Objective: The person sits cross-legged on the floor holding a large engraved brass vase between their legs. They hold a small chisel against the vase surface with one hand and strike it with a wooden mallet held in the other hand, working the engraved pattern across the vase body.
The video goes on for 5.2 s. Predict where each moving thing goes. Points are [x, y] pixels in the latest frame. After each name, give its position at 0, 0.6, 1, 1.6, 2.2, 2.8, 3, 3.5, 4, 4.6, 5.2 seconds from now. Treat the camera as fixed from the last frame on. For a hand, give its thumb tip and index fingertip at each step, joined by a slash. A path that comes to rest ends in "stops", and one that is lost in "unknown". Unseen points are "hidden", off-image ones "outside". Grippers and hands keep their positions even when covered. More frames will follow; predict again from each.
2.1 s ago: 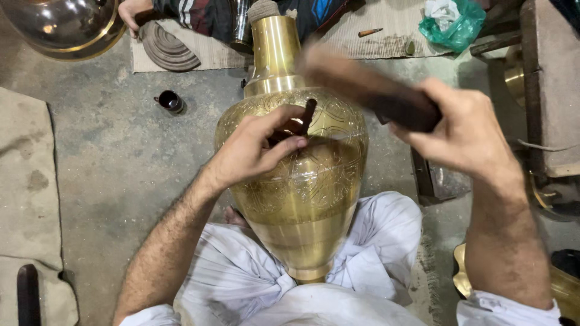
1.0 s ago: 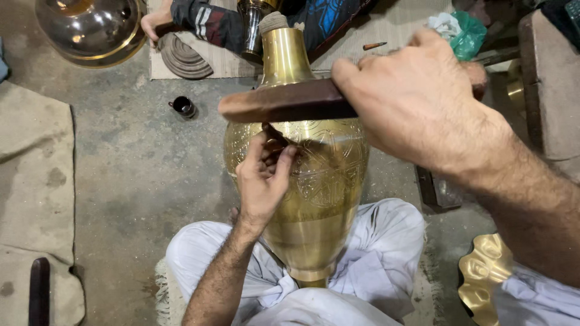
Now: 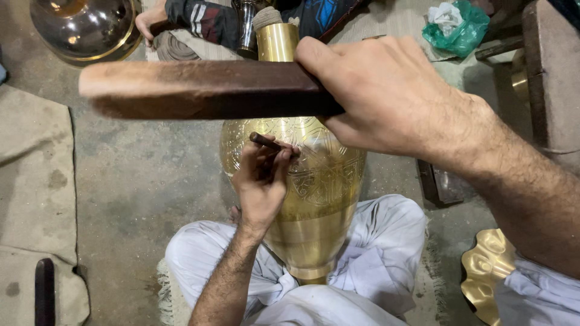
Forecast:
small metal chisel: [273, 145] [279, 140] [293, 130] [329, 151] [312, 121] [316, 129] [301, 132] [270, 140] [296, 128] [313, 127] [340, 169]
flat wooden mallet: [245, 90] [286, 101] [315, 96] [373, 149] [380, 112] [359, 101] [343, 98] [311, 96] [352, 112] [339, 91] [444, 193]
left hand: [281, 153]/[273, 143] [283, 152]/[273, 138] [289, 146]/[289, 121] [309, 160]/[329, 145] [307, 142]/[316, 111] [309, 151]/[315, 122] [303, 149]/[298, 130] [283, 153]/[275, 141] [299, 146]/[295, 117] [307, 150]/[311, 126] [318, 174]/[343, 167]
right hand: [328, 97]/[321, 69] [337, 89]/[322, 73] [380, 103]/[371, 85] [381, 169]/[397, 152] [393, 148]/[409, 129] [391, 123]/[391, 94] [394, 114]/[394, 92] [362, 85]/[359, 70] [384, 132]/[388, 110] [377, 119]/[381, 98] [396, 183]/[411, 179]

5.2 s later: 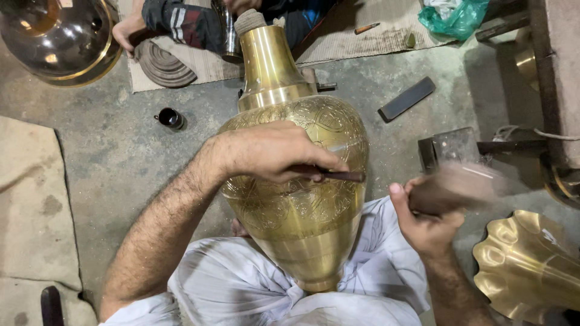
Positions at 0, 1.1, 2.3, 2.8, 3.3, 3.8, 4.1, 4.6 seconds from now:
small metal chisel: [339, 176] [334, 151] [264, 148] [220, 199] [255, 199] [253, 188] [255, 164] [265, 152]
flat wooden mallet: [449, 192] [412, 149] [276, 103] [397, 165] [380, 204] [380, 205] [394, 187] [346, 121]
left hand: [317, 182]/[342, 173] [317, 167]/[342, 148] [275, 160]/[264, 148] [235, 205]/[223, 194] [266, 207]/[255, 193] [264, 197]/[256, 182] [267, 175]/[258, 158] [276, 159]/[261, 145]
right hand: [398, 183]/[413, 178] [391, 178]/[410, 161] [352, 93]/[332, 70] [375, 191]/[385, 176] [357, 212]/[367, 202] [357, 214]/[369, 201] [373, 199]/[382, 187] [381, 132]/[384, 113]

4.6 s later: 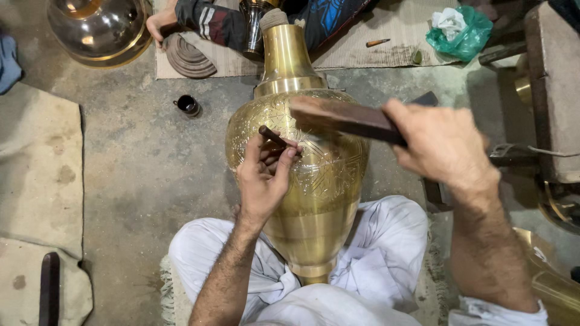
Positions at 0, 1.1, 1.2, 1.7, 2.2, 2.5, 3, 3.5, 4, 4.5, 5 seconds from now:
small metal chisel: [278, 140] [313, 138] [311, 134] [303, 139] [324, 146] [329, 157] [329, 170] [201, 154] [241, 160] [259, 133] [202, 198]
flat wooden mallet: [358, 120] [368, 99] [373, 119] [341, 100] [368, 138] [389, 168] [402, 200] [387, 208] [373, 205] stops
left hand: [288, 149]/[276, 133] [303, 154]/[316, 128] [304, 152]/[315, 126] [297, 157]/[304, 132] [310, 160]/[328, 144] [312, 166]/[336, 152] [310, 173]/[330, 168] [212, 160]/[204, 143] [246, 174]/[241, 152] [267, 147]/[261, 126] [214, 201]/[201, 188]
right hand: [391, 133]/[396, 116] [378, 146]/[394, 117] [390, 147]/[401, 121] [372, 141]/[380, 106] [368, 163]/[384, 142] [373, 186]/[393, 180] [367, 192]/[375, 192] [363, 210]/[376, 202] [351, 205]/[364, 198] stops

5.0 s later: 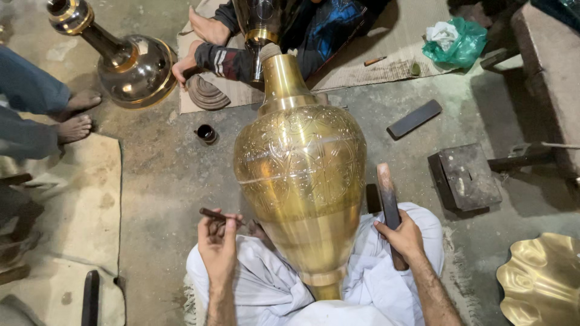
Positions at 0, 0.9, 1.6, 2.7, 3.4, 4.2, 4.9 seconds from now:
small metal chisel: [220, 216] [165, 263] [171, 274] [198, 219] [217, 179] [218, 162] [213, 185]
flat wooden mallet: [391, 215] [443, 234] [436, 304] [392, 191] [379, 198] [378, 212] [377, 265]
left hand: [232, 219]/[220, 207] [171, 257]/[172, 252] [175, 266]/[181, 261] [202, 209]/[206, 201] [210, 159]/[220, 147] [218, 142]/[230, 143] [216, 168]/[225, 165]
right hand: [370, 219]/[384, 211] [420, 232]/[433, 223] [408, 285]/[432, 265] [379, 176]/[366, 167] [369, 165]/[342, 162] [366, 184]/[342, 179] [369, 251]/[347, 240]

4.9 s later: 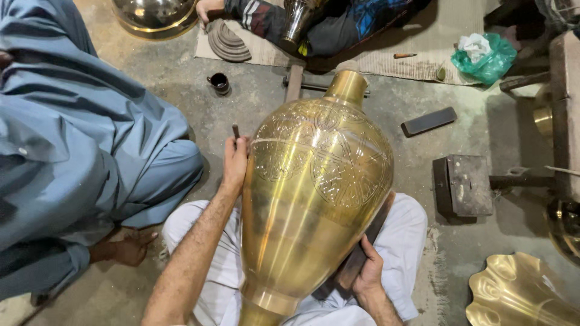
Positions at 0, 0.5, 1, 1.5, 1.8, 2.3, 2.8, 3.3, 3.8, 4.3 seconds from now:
small metal chisel: [237, 134] [192, 206] [187, 193] [268, 163] [293, 145] [277, 142] [218, 166] [181, 203] [203, 178] [285, 123]
flat wooden mallet: [367, 240] [406, 244] [411, 188] [425, 191] [406, 165] [415, 168] [421, 195] [410, 196] [404, 195] [443, 140]
left hand: [245, 117]/[251, 118] [196, 209]/[198, 198] [201, 204]/[199, 194] [272, 180]/[272, 162] [299, 162]/[297, 141] [284, 158]/[281, 139] [231, 177]/[223, 163] [195, 205]/[177, 199] [212, 187]/[203, 173] [294, 136]/[287, 120]
right hand: [363, 226]/[343, 214] [397, 236]/[393, 224] [395, 217]/[400, 207] [407, 216]/[409, 206] [401, 203]/[418, 174] [405, 206]/[422, 178] [406, 198]/[410, 193] [400, 195]/[400, 192] [390, 194]/[392, 193] [425, 185]/[437, 151]

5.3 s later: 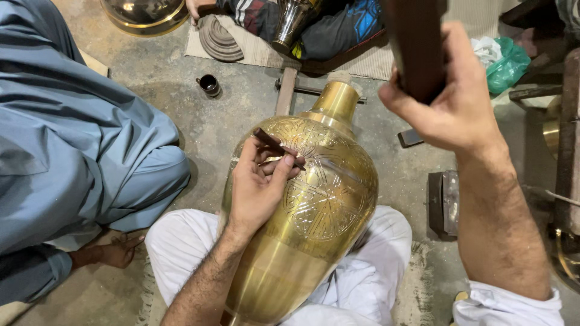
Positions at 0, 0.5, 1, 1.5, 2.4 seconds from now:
small metal chisel: [277, 148] [281, 148] [278, 148] [275, 150] [274, 160]
flat wooden mallet: [417, 45] [309, 16] [250, 74] [241, 83] [228, 99]
left hand: [287, 159]/[279, 141] [290, 162]/[281, 141] [290, 163]/[283, 152] [291, 161]/[281, 150] [288, 170]/[276, 160]
right hand: [379, 89]/[407, 43] [307, 55]/outside [316, 98]/[296, 51] [308, 94]/[290, 63] [294, 84]/[269, 61]

